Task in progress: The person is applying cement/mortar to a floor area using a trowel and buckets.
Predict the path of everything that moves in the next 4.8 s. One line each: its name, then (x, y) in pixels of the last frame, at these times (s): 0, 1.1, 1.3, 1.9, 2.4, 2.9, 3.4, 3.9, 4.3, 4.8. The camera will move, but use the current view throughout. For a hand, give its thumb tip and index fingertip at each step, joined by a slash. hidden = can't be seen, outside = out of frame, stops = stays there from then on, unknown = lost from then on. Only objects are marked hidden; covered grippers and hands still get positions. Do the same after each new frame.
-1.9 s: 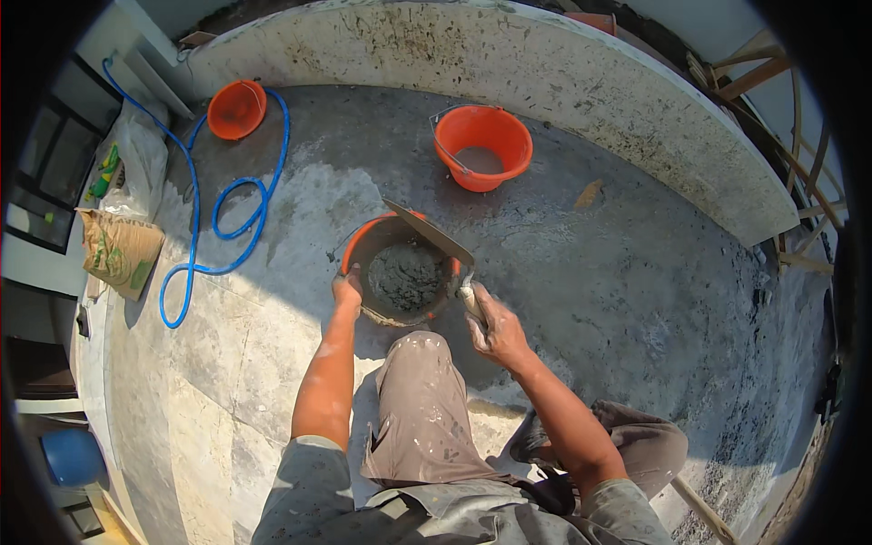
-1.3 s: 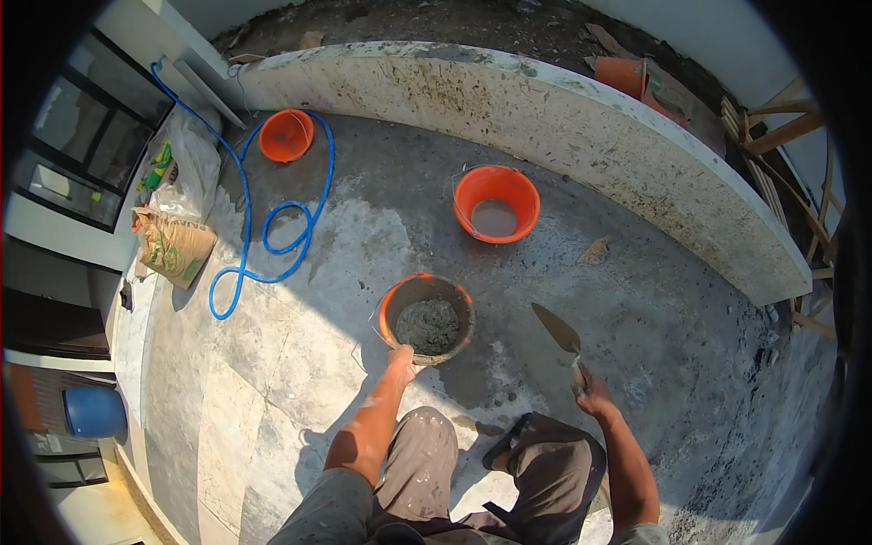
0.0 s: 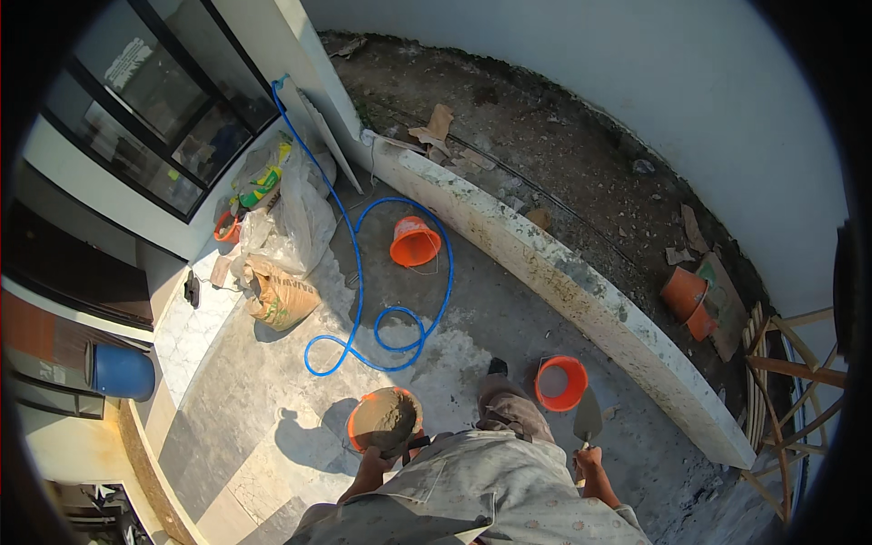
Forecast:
orange mortar bucket: (386, 422) (379, 271) (382, 260) (384, 177) (401, 128) (380, 86) (356, 83) (318, 62) (300, 51) (292, 54)
pointed masonry trowel: (587, 424) (604, 239) (593, 227) (532, 102) (534, 101) (490, 69) (395, 26) (404, 45) (362, 34) (346, 22)
left hand: (403, 457)/(395, 448) (400, 291)/(394, 294) (391, 285)/(385, 288) (399, 189)/(392, 193) (410, 132)/(403, 136) (394, 86)/(390, 90) (368, 80)/(364, 84) (326, 59)/(324, 62) (305, 49)/(303, 52) (288, 55)/(288, 57)
right hand: (576, 455)/(577, 458) (599, 266)/(603, 269) (576, 249)/(584, 253) (535, 113)/(543, 115) (535, 110)/(543, 109) (494, 74)/(499, 75) (406, 27)/(409, 27) (407, 48)/(411, 47) (364, 34)/(371, 35) (346, 22)/(350, 23)

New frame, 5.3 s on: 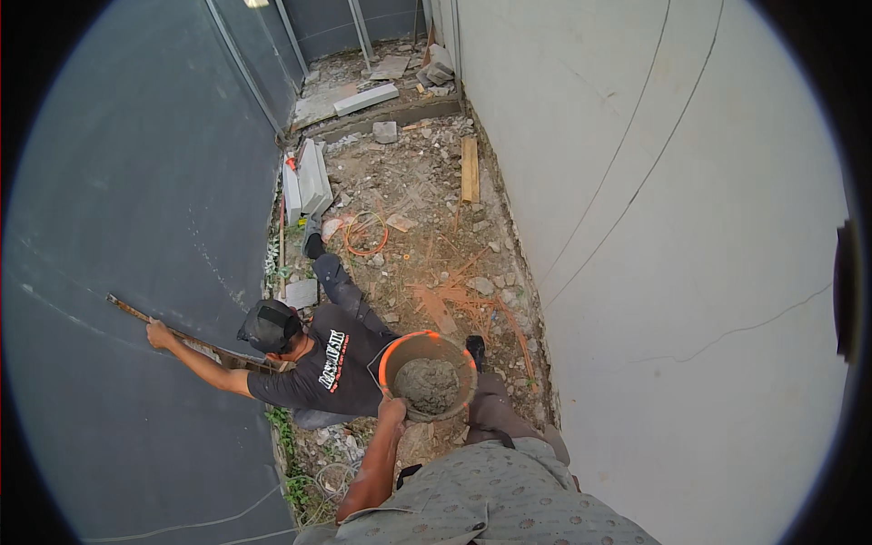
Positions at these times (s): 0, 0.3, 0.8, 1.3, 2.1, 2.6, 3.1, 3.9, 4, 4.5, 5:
orange mortar bucket: (426, 376) (411, 285) (360, 205) (327, 181) (322, 123) (316, 100) (312, 94) (314, 112) (316, 116) (330, 126) (333, 132)
pointed masonry trowel: (557, 448) (538, 313) (522, 273) (468, 180) (339, 96) (318, 98) (316, 94) (316, 97) (317, 97) (319, 119) (298, 143)
left hand: (404, 403)/(397, 387) (394, 309)/(389, 298) (359, 218)/(353, 214) (319, 191)/(315, 194) (314, 131)/(311, 132) (310, 106)/(306, 109) (308, 98)/(304, 101) (312, 114)/(308, 122) (313, 119)/(308, 127) (329, 127)/(322, 136) (331, 130)/(327, 140)
right hand: (552, 460)/(560, 463) (546, 343)/(553, 341) (538, 292)/(548, 296) (469, 187)/(479, 194) (355, 87)/(357, 88) (329, 89)/(333, 90) (327, 85)/(330, 86) (326, 86)/(331, 85) (326, 87)/(331, 86) (327, 114)/(330, 114) (307, 141)/(307, 140)

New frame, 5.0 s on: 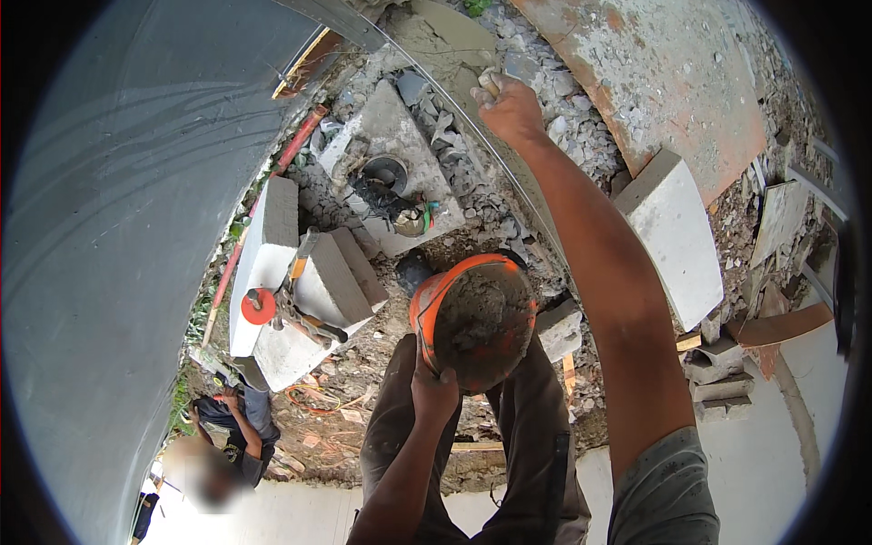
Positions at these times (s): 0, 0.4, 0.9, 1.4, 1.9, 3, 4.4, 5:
orange mortar bucket: (473, 322) (463, 316) (463, 313) (464, 311) (474, 302) (472, 302) (467, 295) (472, 291)
pointed masonry trowel: (461, 57) (454, 58) (430, 53) (439, 58) (539, 126) (482, 320) (478, 66) (520, 119)
left hand: (446, 370)/(421, 334) (438, 367)/(411, 324) (439, 365)/(425, 336) (442, 362)/(414, 320) (448, 354)/(433, 325) (446, 355)/(430, 326) (450, 348)/(435, 324) (449, 348)/(436, 324)
right hand: (482, 99)/(491, 87) (482, 82)/(479, 93) (459, 74)/(481, 74) (476, 93)/(491, 97) (569, 172)/(575, 170) (519, 355)/(525, 343) (497, 103)/(501, 117) (549, 163)/(551, 169)

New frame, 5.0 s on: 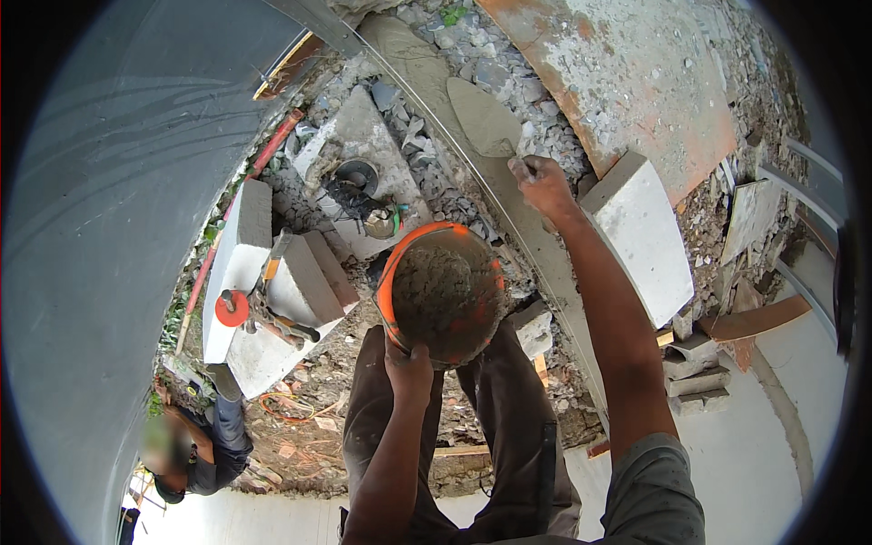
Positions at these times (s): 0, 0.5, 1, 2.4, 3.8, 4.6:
orange mortar bucket: (441, 293) (437, 301) (440, 313) (436, 297) (438, 290) (434, 287)
pointed masonry trowel: (489, 127) (489, 293) (456, 325) (468, 90) (482, 126) (499, 130)
right hand: (516, 168)/(518, 174) (527, 336)/(533, 331) (499, 352)/(500, 337) (484, 134)/(493, 130) (499, 164)/(506, 173) (521, 165)/(515, 178)

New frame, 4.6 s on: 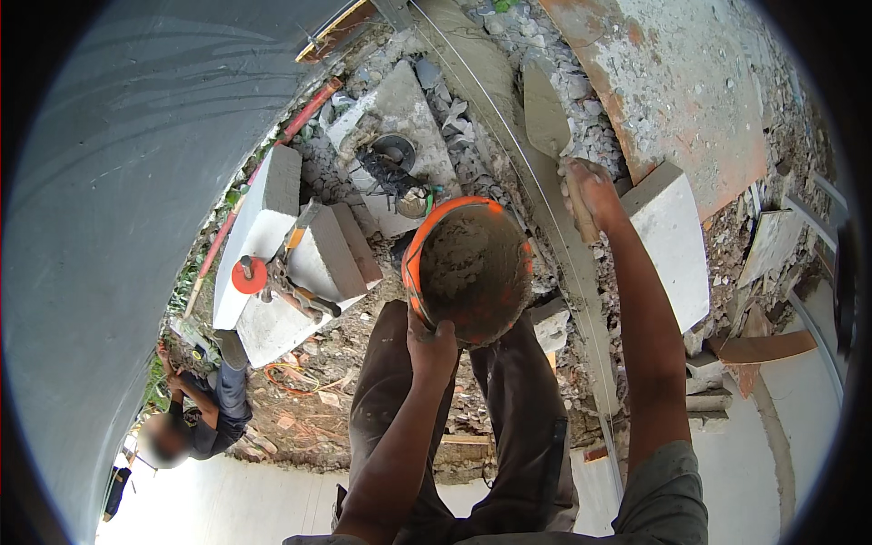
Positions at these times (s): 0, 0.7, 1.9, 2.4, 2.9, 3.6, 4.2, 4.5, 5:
pointed masonry trowel: (548, 121) (551, 330) (518, 287) (553, 108) (521, 80) (496, 79) (537, 152) (528, 142) (555, 309)
right hand: (566, 159)/(559, 171) (602, 372)/(607, 371) (551, 349)/(556, 342) (564, 159)/(563, 166) (537, 133)/(543, 124) (515, 118)/(523, 126) (550, 195)/(553, 197) (543, 178)/(548, 181) (591, 365)/(599, 354)

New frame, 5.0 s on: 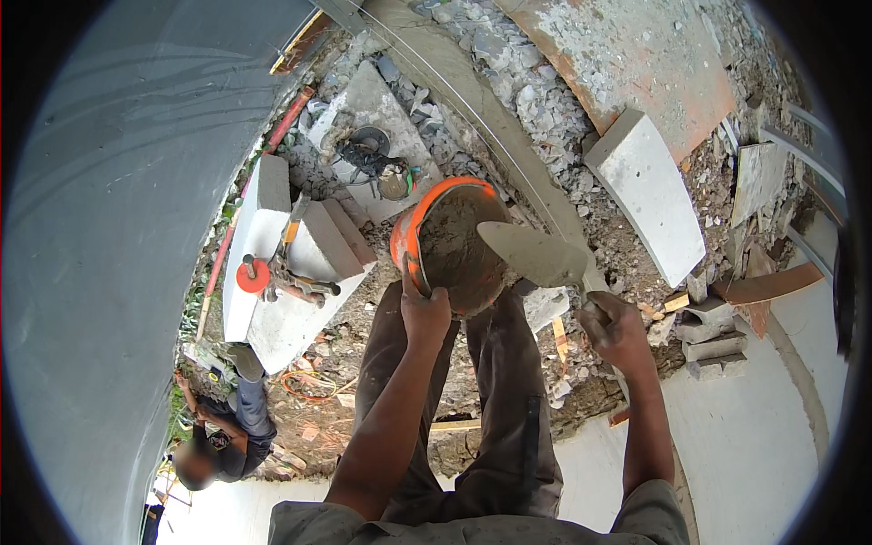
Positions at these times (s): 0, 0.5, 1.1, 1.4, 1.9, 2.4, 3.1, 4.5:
orange mortar bucket: (452, 248) (459, 266) (464, 256) (467, 256) (469, 258) (469, 253) (472, 255) (464, 347)
pointed masonry trowel: (545, 259) (469, 287) (503, 266) (572, 143) (532, 129) (502, 116) (545, 164) (484, 330)
left hand: (441, 294)/(412, 265) (443, 309)/(424, 270) (449, 306)/(423, 282) (449, 306)/(422, 282) (453, 307)/(426, 285) (451, 305)/(427, 280) (452, 305)/(425, 282) (419, 406)/(417, 363)
right hand: (590, 308)/(596, 297) (507, 314)/(507, 297) (542, 320)/(548, 316) (588, 209)/(593, 213) (548, 177)/(554, 173) (523, 161)/(529, 160) (548, 202)/(550, 197) (505, 360)/(510, 351)

